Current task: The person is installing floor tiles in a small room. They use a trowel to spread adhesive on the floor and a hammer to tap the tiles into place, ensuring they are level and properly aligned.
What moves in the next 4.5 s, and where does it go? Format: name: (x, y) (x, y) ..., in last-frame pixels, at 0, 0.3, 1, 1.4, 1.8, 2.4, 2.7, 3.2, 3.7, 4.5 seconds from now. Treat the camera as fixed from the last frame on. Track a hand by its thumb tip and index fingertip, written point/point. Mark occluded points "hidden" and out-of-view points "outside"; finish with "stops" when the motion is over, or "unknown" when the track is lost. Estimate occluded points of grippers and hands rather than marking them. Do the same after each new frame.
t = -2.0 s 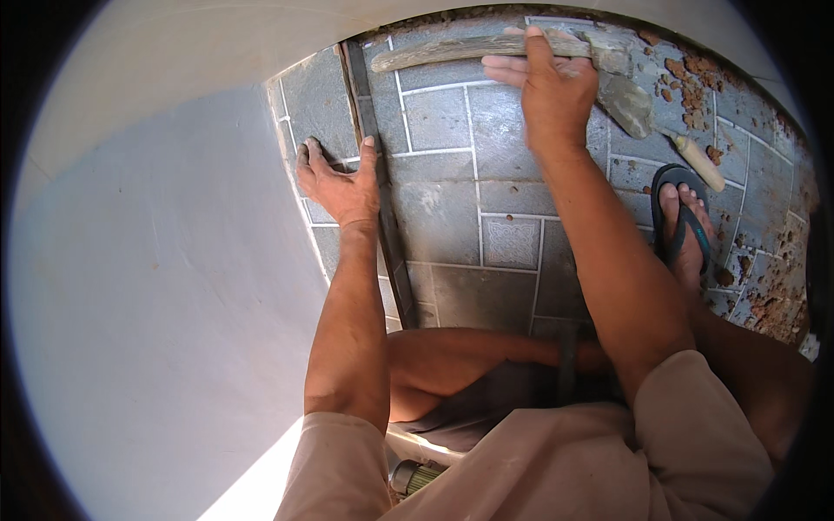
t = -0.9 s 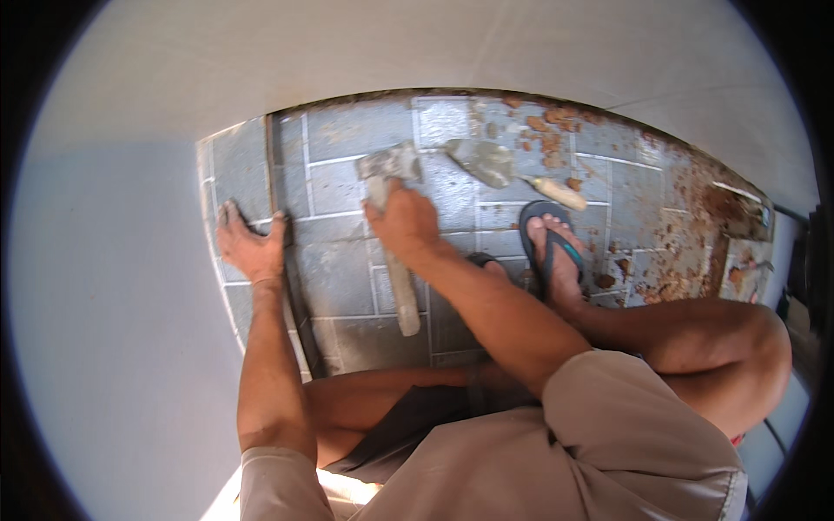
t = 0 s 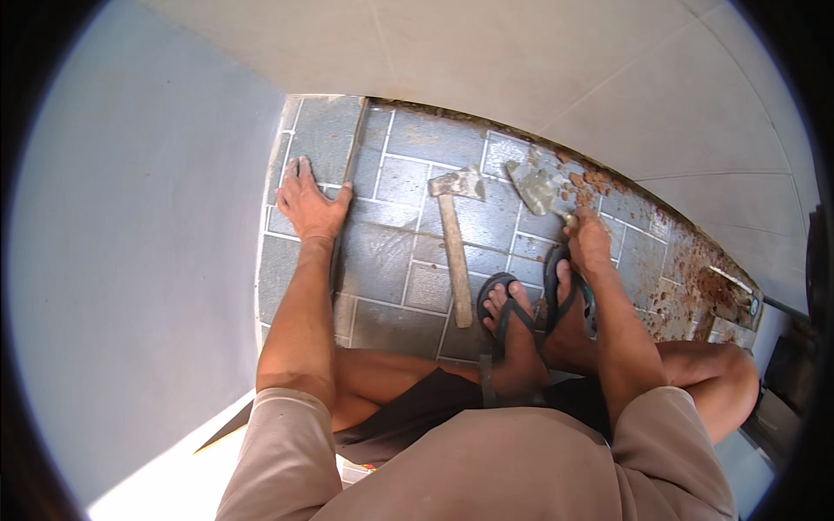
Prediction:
wooden-handled trowel: (553, 206) (470, 177) (417, 157) (399, 132) (415, 180) (409, 182) (412, 177) (404, 174) (416, 184) (418, 182)
left hand: (347, 189)/(301, 160) (345, 192)/(298, 164) (346, 191)/(299, 162) (347, 190)/(299, 160) (347, 187)/(299, 162) (343, 193)/(297, 163) (344, 192)/(297, 163) (350, 193)/(297, 163) (360, 195)/(300, 162) (334, 178)/(301, 162)
right hand: (566, 227)/(574, 213) (491, 200)/(498, 196) (430, 165)/(437, 161) (415, 123)/(426, 118) (439, 184)/(440, 194) (422, 186)/(416, 205) (423, 177)/(419, 200) (417, 174)/(433, 195) (412, 222)/(425, 191) (367, 172)/(373, 179)

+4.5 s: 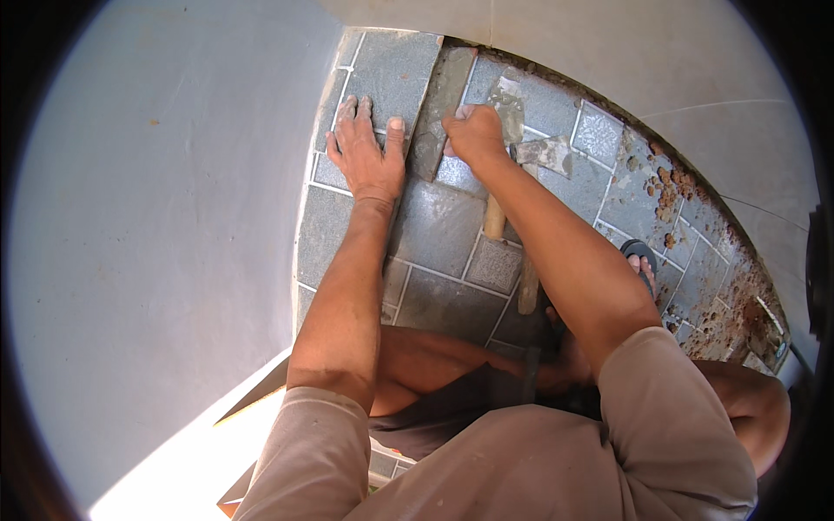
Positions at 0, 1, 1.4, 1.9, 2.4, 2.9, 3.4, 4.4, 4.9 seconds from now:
narrow cut tile strip: (440, 112) (554, 173) (556, 173) (560, 171) (561, 172) (560, 172) (560, 172) (512, 220) (411, 263)
left hand: (403, 123)/(364, 101) (423, 83)/(421, 73) (418, 70)/(422, 52) (420, 82)/(419, 67) (422, 90)/(419, 73) (415, 120)/(406, 105) (411, 132)/(400, 118) (474, 198)/(516, 182) (386, 265)/(397, 210)
right hand: (441, 120)/(446, 130) (561, 184)/(554, 182) (563, 181)/(557, 184) (564, 182)/(556, 179) (565, 179)/(558, 179) (564, 178)/(560, 180) (564, 178)/(559, 180) (536, 201)/(525, 200) (484, 183)/(490, 160)

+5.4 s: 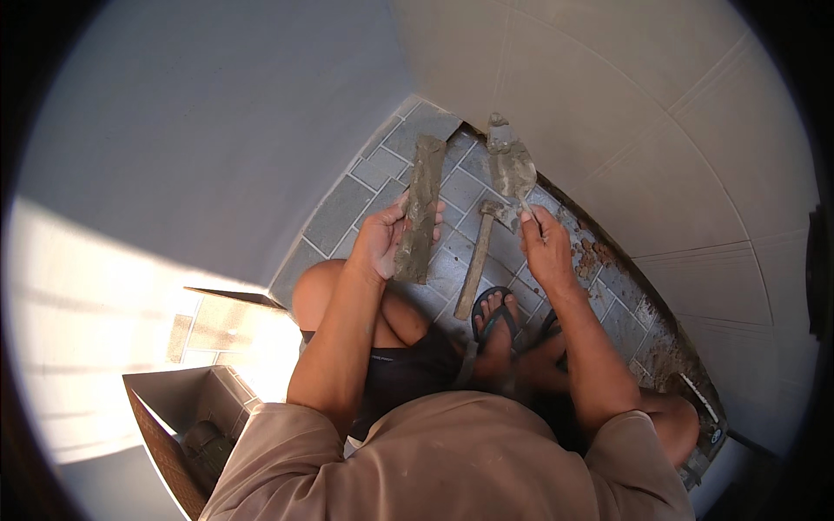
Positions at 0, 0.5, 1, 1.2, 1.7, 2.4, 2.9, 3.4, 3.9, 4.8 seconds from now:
wooden-handled trowel: (519, 190) (535, 191) (541, 199) (544, 201) (531, 218) (519, 233) (504, 250) (479, 271) (474, 290) (501, 218)
narrow cut tile strip: (421, 208) (450, 238) (452, 241) (455, 243) (458, 246) (450, 249) (445, 234) (422, 216) (403, 204) (440, 254)
left hand: (408, 201)/(430, 185) (440, 226)/(464, 217) (443, 225)/(468, 222) (446, 225)/(471, 224) (450, 231)/(474, 229) (451, 227)/(475, 223) (435, 221)/(451, 222) (413, 205)/(429, 204) (390, 196)/(402, 187) (431, 218)/(448, 202)
right hand: (522, 217)/(524, 217) (547, 211)/(551, 206) (551, 218)/(555, 214) (553, 219)/(557, 215) (540, 234)/(544, 234) (530, 254)/(535, 252) (514, 267)/(520, 269) (495, 283)/(497, 286) (494, 293)/(492, 308) (516, 234)/(524, 235)

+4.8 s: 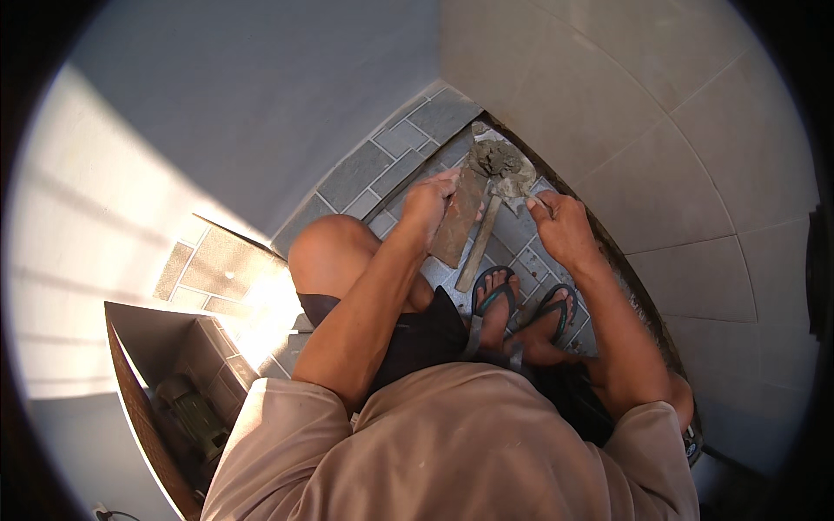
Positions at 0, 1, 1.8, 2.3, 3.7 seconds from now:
wooden-handled trowel: (521, 185) (525, 215) (251, 382) (302, 515) hidden
narrow cut tile strip: (459, 216) (461, 184) (441, 221) hidden (460, 161)
left hand: (456, 180)/(472, 171) (467, 187)/(449, 160) (422, 194)/(432, 187) (360, 219)/(370, 207) (413, 169)/(415, 150)
right hand: (533, 202)/(538, 207) (543, 216)/(539, 235) (267, 372)/(283, 367) (297, 502)/(292, 495) (454, 155)/(465, 158)

